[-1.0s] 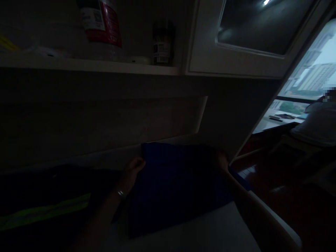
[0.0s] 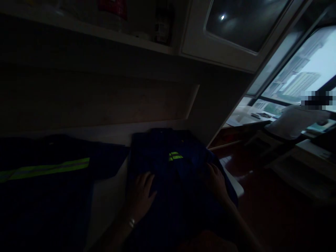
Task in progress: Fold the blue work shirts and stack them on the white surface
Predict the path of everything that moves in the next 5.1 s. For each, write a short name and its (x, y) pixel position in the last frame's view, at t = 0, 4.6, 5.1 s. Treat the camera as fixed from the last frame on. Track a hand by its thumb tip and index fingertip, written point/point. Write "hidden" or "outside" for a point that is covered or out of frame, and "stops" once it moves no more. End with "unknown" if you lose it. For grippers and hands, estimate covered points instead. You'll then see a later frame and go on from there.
navy work shirt with reflective stripe: (176, 193) (41, 191) (41, 191)
right hand: (202, 173)/(205, 164) (156, 172)/(154, 169) (174, 148)/(172, 148)

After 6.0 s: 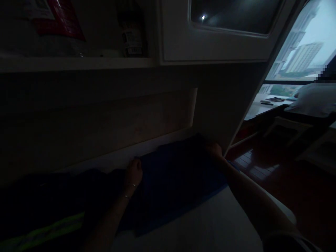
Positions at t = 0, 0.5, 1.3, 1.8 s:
navy work shirt with reflective stripe and chest logos: (178, 181) (202, 250) (200, 242) outside
left hand: (139, 165)/(142, 165) outside (141, 198)/(143, 191) outside
right hand: (204, 146)/(203, 146) (270, 201)/(264, 208) (221, 165)/(219, 164) (277, 208)/(271, 205)

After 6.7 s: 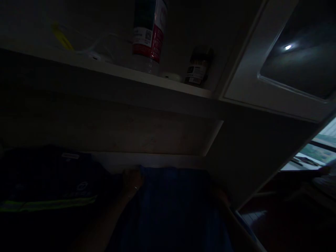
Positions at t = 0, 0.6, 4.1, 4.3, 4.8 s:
lighter blue work shirt with thin green stripe: (173, 210) (185, 220) hidden hidden hidden
left hand: (143, 175)/(141, 173) (170, 199)/(176, 201) unknown
right hand: (213, 185)/(214, 185) (187, 180)/(182, 169) unknown

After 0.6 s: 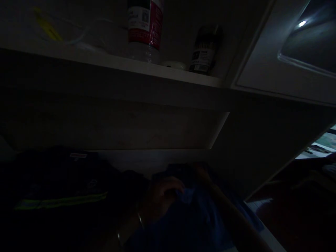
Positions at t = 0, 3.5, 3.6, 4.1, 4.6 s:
lighter blue work shirt with thin green stripe: (194, 213) hidden hidden hidden (32, 248)

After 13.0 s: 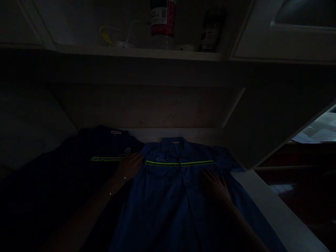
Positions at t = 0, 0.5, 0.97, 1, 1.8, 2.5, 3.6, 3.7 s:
lighter blue work shirt with thin green stripe: (184, 203) (179, 199) (179, 198) (179, 197) (184, 175) (184, 175) (182, 192) hidden
left hand: (140, 161)/(144, 157) (134, 156)/(132, 150) unknown
right hand: (203, 180)/(201, 172) (203, 179)/(201, 171) (203, 178)/(201, 171) (203, 178)/(201, 171) (202, 150)/(202, 147) (202, 155)/(203, 150) (207, 183)/(200, 173) (207, 183)/(200, 173)

